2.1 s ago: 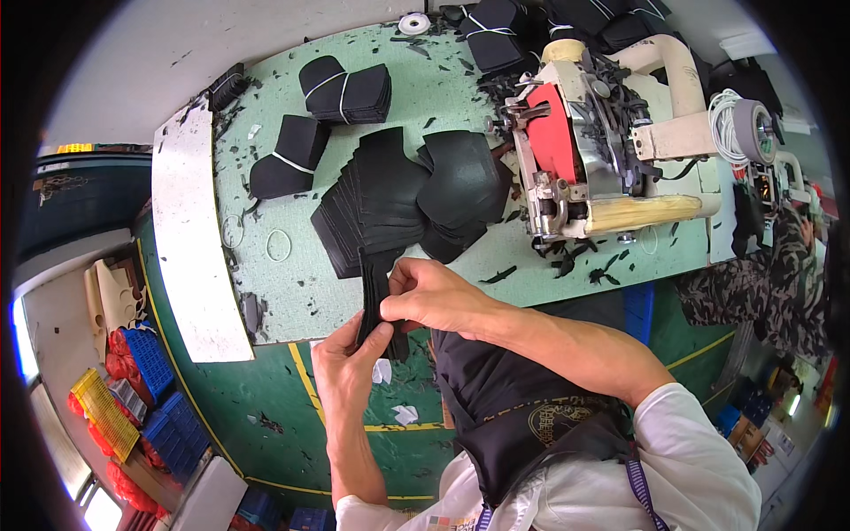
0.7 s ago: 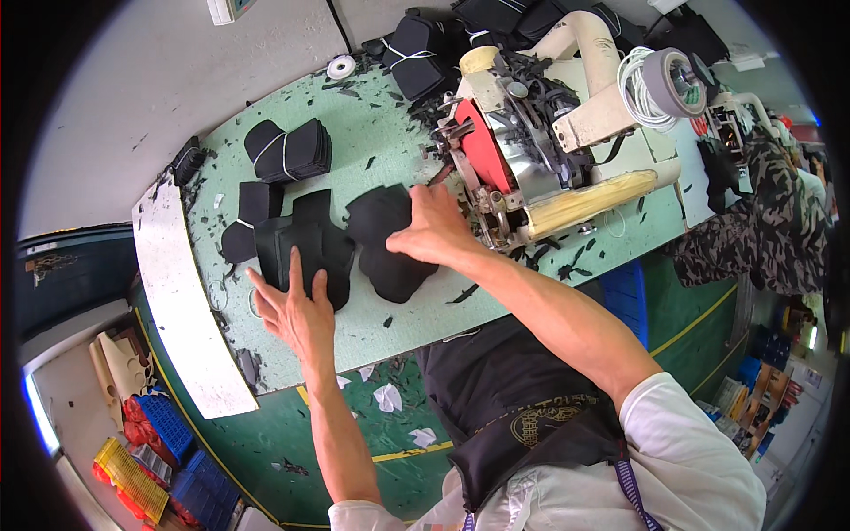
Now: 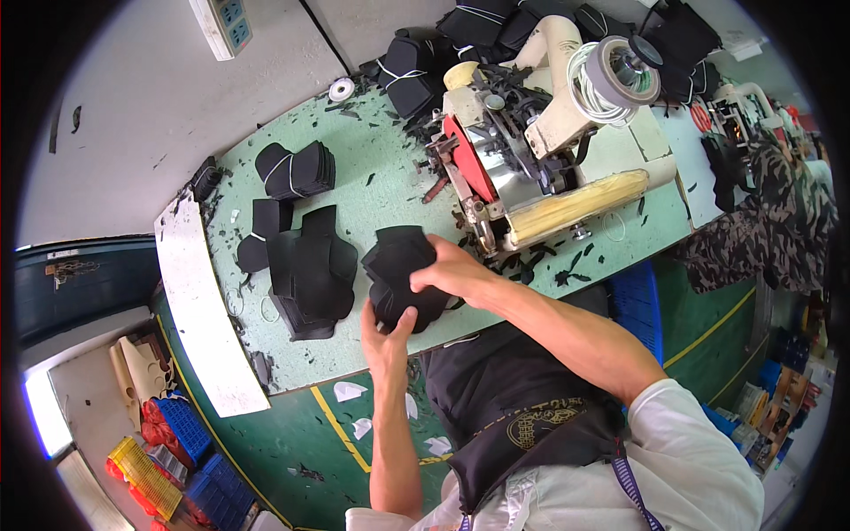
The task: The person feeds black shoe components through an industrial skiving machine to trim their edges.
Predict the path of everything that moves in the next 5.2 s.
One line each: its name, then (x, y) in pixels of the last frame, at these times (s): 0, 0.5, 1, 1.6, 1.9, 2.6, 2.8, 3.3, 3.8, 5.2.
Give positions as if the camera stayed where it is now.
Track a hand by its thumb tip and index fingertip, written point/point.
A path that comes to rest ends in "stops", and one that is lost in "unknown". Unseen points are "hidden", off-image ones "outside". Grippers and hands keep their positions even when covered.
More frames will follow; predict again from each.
stack of black shoe pieces: (404, 276) (394, 306) (388, 304) (410, 286) (416, 286) (422, 273) (413, 276) (437, 323) (496, 265) (532, 235)
left hand: (409, 308)/(372, 293) (395, 335)/(366, 307) (397, 325)/(379, 286) (404, 292)/(395, 284) (412, 290)/(407, 287) (426, 253)/(377, 238) (417, 254)/(370, 242) (403, 268)/(398, 249) (479, 211)/(469, 202) (506, 195)/(491, 199)
right hand: (412, 282)/(408, 255) (410, 289)/(403, 243) (382, 279)/(384, 267) (418, 298)/(423, 277) (423, 297)/(434, 278) (435, 313)/(457, 269) (450, 323)/(468, 276) (459, 314)/(440, 283) (535, 254)/(525, 243) (562, 248)/(553, 233)

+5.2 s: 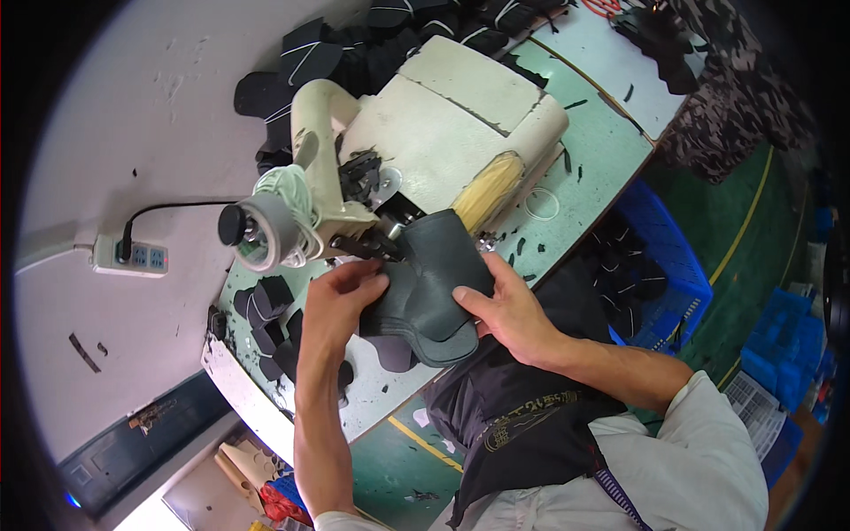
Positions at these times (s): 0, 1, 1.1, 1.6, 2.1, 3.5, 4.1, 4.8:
stack of black shoe pieces: (425, 288) (428, 280) (430, 283) (439, 274) (436, 273) (450, 295) (470, 452) (423, 309)
left hand: (382, 269)/(382, 271) (379, 268)/(376, 262) (381, 271)/(379, 270) (383, 266)/(374, 264) (382, 268)/(379, 269) (430, 328)/(403, 294) (459, 454)/(457, 426) (382, 289)/(384, 287)
right hand: (456, 288)/(455, 268) (460, 280)/(458, 257) (461, 284)/(458, 259) (469, 272)/(465, 243) (469, 277)/(465, 252) (477, 325)/(468, 272) (484, 432)/(472, 416) (449, 277)/(449, 265)

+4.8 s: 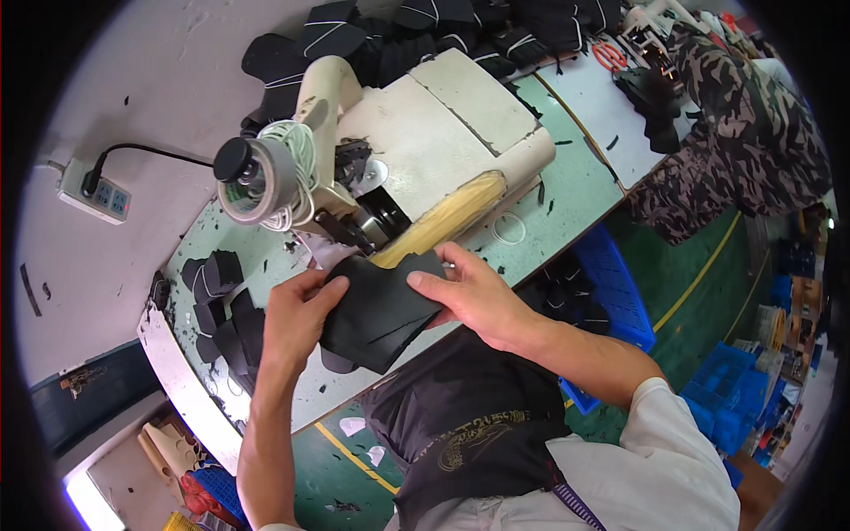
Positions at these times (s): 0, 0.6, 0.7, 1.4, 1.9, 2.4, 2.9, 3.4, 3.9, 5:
stack of black shoe pieces: (380, 308) (392, 291) (392, 291) (397, 285) (393, 284) (400, 279) (402, 280) (414, 271) (413, 268) (391, 365)
left hand: (342, 281)/(342, 281) (347, 267)/(350, 265) (344, 270)/(343, 269) (352, 266)/(348, 259) (347, 267)/(341, 260) (347, 262)/(346, 258) (348, 270)/(340, 262) (351, 270)/(343, 262) (346, 276)/(342, 269) (375, 355)/(377, 298)
right hand: (414, 279)/(413, 269) (446, 271)/(429, 272) (442, 273)/(426, 272) (453, 278)/(450, 254) (451, 278)/(449, 253) (461, 276)/(459, 253) (462, 277)/(459, 257) (473, 274)/(468, 254) (472, 274)/(465, 252) (453, 414)/(421, 414)

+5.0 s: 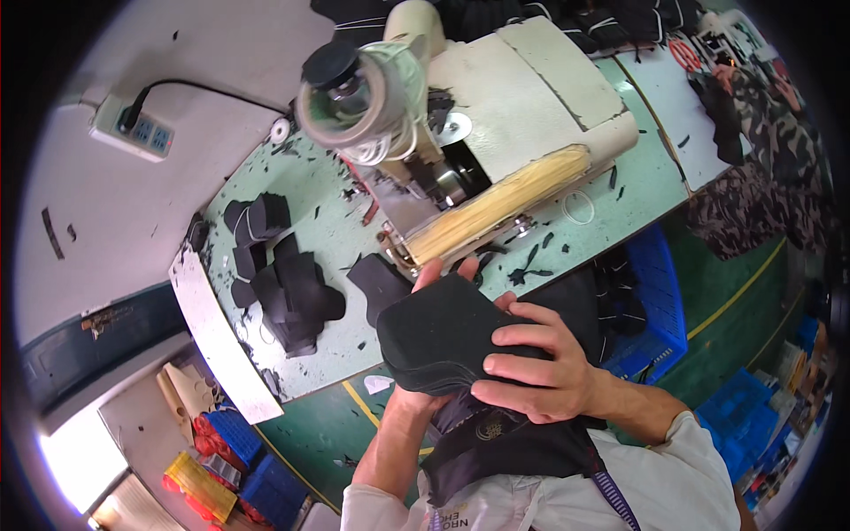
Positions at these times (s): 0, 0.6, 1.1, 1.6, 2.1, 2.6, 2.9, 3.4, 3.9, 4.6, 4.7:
stack of black shoe pieces: (449, 335) (449, 304) (406, 291) (398, 288) (397, 287) (394, 292) (413, 286) (415, 285) (401, 305) (396, 288) (405, 286)
left hand: (435, 323)/(441, 262) (436, 318)/(417, 265) (401, 242)/(399, 236) (411, 240)/(411, 230) (415, 243)/(407, 228) (414, 239)/(406, 228) (419, 228)/(410, 224) (415, 237)/(405, 227) (417, 249)/(407, 250) (403, 237)/(399, 241) (408, 231)/(403, 234)
right hand: (503, 393)/(476, 390) (448, 338)/(453, 274) (498, 216)/(491, 192) (504, 211)/(481, 172) (505, 204)/(492, 188) (512, 202)/(486, 187) (511, 204)/(482, 199) (510, 205)/(481, 193) (509, 200)/(484, 183) (535, 212)/(502, 205) (536, 207)/(500, 201)

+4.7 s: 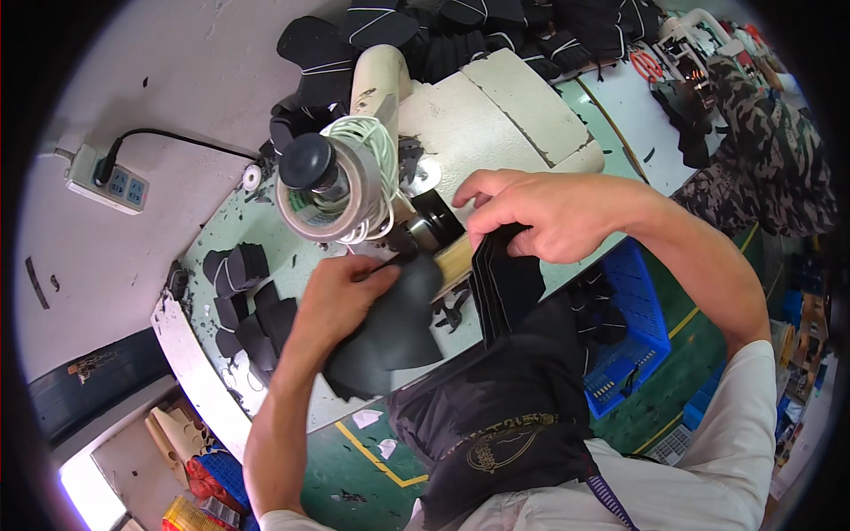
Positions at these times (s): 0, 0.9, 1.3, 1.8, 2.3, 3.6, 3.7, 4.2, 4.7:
stack of black shoe pieces: (388, 328) (480, 257) (470, 262) (472, 262) (467, 267) (440, 384) (436, 351) (462, 443) (470, 441)
left hand: (387, 274)/(381, 276) (382, 278)/(377, 275) (381, 279)/(376, 268) (387, 285)/(377, 280) (387, 279)/(383, 273) (443, 400)/(411, 328) (443, 399)/(415, 341) (454, 453)/(457, 425) (470, 456)/(466, 424)
right hand: (511, 245)/(475, 241) (509, 241)/(472, 227) (500, 241)/(472, 225) (500, 245)/(467, 227) (499, 248)/(465, 228) (479, 402)/(484, 368) (474, 406)/(478, 348) (475, 441)/(462, 420) (490, 447)/(475, 407)

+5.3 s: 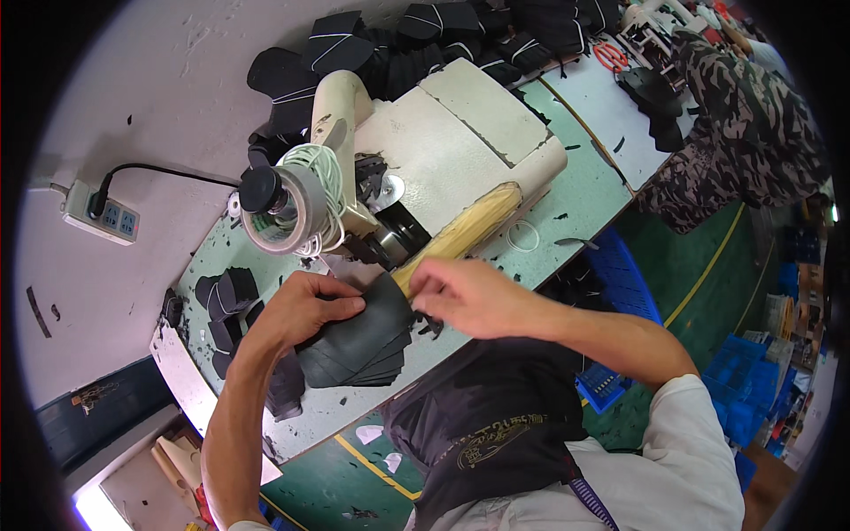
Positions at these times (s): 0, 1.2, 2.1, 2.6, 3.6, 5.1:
black shoe piece: (365, 323) (435, 159) (435, 159) hidden hidden hidden
black shoe piece: hidden (340, 316) (445, 147) hidden hidden hidden
black shoe piece: hidden hidden (369, 310) (442, 153) (443, 143) hidden
black shoe piece: hidden hidden hidden (371, 314) (371, 336) (439, 134)
left hand: (362, 305)/(360, 299) (353, 288)/(354, 281) (362, 281)/(357, 267) (359, 301)/(358, 296) (353, 292)/(359, 300) (377, 291)/(374, 288)
right hand: (419, 303)/(419, 291) (451, 252)/(433, 222) (432, 258)/(418, 219) (494, 200)/(477, 183) (430, 273)/(437, 226) (488, 197)/(475, 173)

